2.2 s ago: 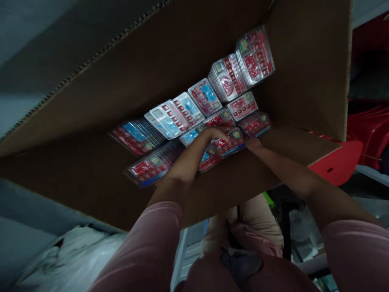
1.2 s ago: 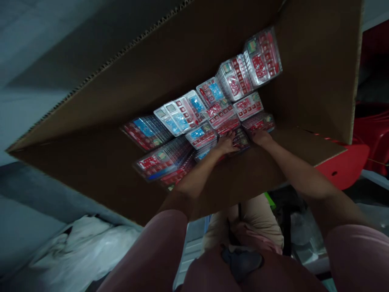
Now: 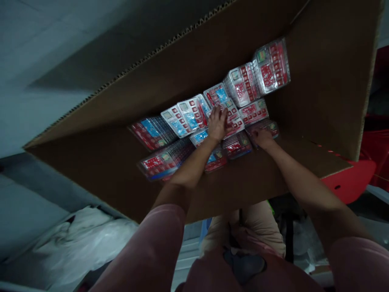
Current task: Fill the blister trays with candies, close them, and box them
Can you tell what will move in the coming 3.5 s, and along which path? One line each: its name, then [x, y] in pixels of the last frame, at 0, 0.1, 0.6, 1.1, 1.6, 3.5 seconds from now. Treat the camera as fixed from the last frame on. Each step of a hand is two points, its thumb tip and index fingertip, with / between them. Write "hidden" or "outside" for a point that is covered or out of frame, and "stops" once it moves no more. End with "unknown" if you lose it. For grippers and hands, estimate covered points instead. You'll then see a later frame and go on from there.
red filled blister pack: [230, 118] [229, 116] [232, 125] [231, 129] stops
left hand: [234, 129]/[226, 110] [232, 125]/[222, 102] [233, 135]/[228, 117] [217, 116]/[201, 98] [204, 118]/[186, 100] unknown
right hand: [254, 134]/[251, 134] [253, 134]/[250, 133] [249, 135]/[246, 133] [249, 135]/[245, 133] [250, 136]/[247, 133] [191, 180]/[193, 171]

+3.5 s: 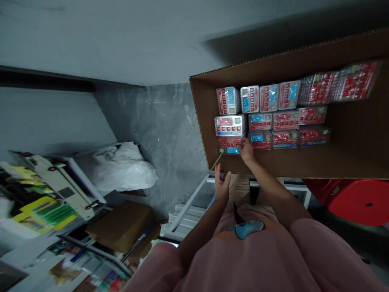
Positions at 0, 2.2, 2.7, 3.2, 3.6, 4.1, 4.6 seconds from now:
red plastic stool: [363, 203] [363, 203] [363, 203] outside outside hidden hidden

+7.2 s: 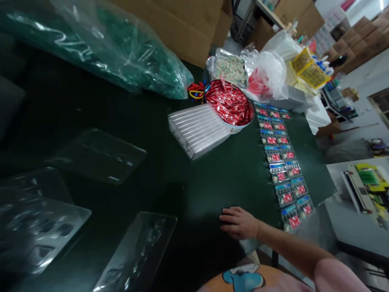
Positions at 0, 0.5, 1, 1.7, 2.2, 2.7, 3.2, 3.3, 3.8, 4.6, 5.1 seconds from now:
clear blister tray: [137, 253] [137, 253] [137, 253] [137, 253] [137, 253] [143, 247] [131, 255] [124, 262] [152, 244] [202, 230] [202, 230]
clear blister tray: [100, 156] [100, 156] [100, 156] [100, 156] [100, 156] [100, 156] [100, 156] [100, 156] [190, 191] [224, 193] [218, 192]
clear blister tray: [40, 235] [40, 235] [40, 235] [40, 235] [40, 235] [40, 235] [40, 235] [40, 235] [40, 235] [126, 241] [120, 281]
clear blister tray: [33, 193] [33, 193] [33, 193] [33, 193] [33, 193] [33, 193] [33, 193] [33, 193] [33, 193] [33, 193] [70, 203]
right hand: [229, 236]/[222, 230] [230, 221]/[225, 209] [232, 220]/[226, 209] [228, 213]/[226, 203] [250, 217]/[245, 208] [229, 200]/[223, 190] [154, 202]/[140, 194] [141, 195]/[120, 187] [198, 216]/[192, 215] [207, 213]/[198, 211] [97, 222]/[91, 215]

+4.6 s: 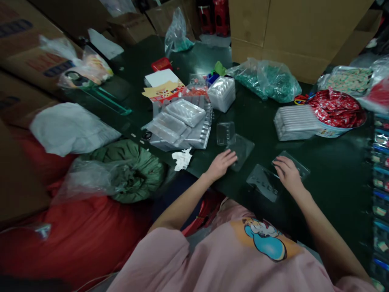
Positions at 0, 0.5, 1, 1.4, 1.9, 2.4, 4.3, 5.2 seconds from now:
clear blister tray: [239, 152] [230, 167] [237, 167] [246, 157] [240, 158] stops
clear blister tray: [226, 133] [229, 132] [235, 136] stops
stack of clear blister trays: [297, 122] [297, 122] [297, 122] [297, 122] [295, 118] [294, 113] [284, 124] [284, 124]
clear bag of green candies: [267, 80] [267, 80] [267, 80] [267, 80] [267, 80] [267, 80] [237, 96] [235, 98]
left hand: [226, 163]/[235, 157] [219, 171]/[229, 171] [233, 162]/[238, 161] [252, 156]/[255, 147] [292, 134]/[303, 120] [306, 131]/[310, 117] [231, 95]/[210, 86] [239, 106]/[228, 95]
right hand: [276, 167]/[271, 163] [232, 143]/[230, 140] [234, 150]/[233, 142] [309, 146]/[306, 141] [318, 129]/[319, 119] [325, 125]/[325, 124] [261, 53]/[258, 61] [288, 101]/[289, 100]

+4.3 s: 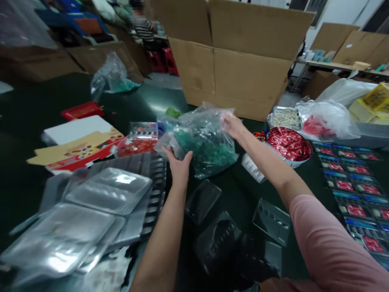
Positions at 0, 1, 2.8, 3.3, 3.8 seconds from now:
stack of clear blister trays: [254, 166] [254, 166] [253, 146] [254, 142] [254, 142]
red and yellow scissors: [260, 135] [264, 135] [257, 161] [266, 166] [264, 190]
left hand: [193, 152]/[164, 145] [205, 159]/[190, 148] [209, 165]/[201, 163] [202, 155]/[195, 154] [192, 128]/[192, 131]
right hand: [219, 110]/[217, 115] [253, 141]/[253, 139] [257, 164]/[265, 155] [262, 166]/[268, 158] [260, 190]/[262, 181]

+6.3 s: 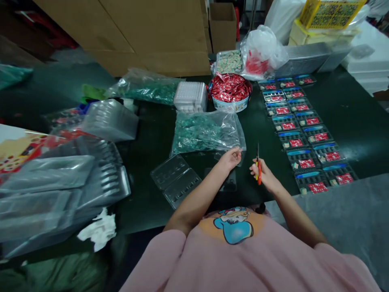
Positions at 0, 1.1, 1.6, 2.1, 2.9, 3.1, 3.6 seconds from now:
red and yellow scissors: [259, 167] [242, 165] [242, 163] [241, 159] [241, 153] [240, 149] [239, 141]
right hand: [252, 164]/[253, 160] [237, 161]/[238, 164] [237, 159]/[238, 163] unknown

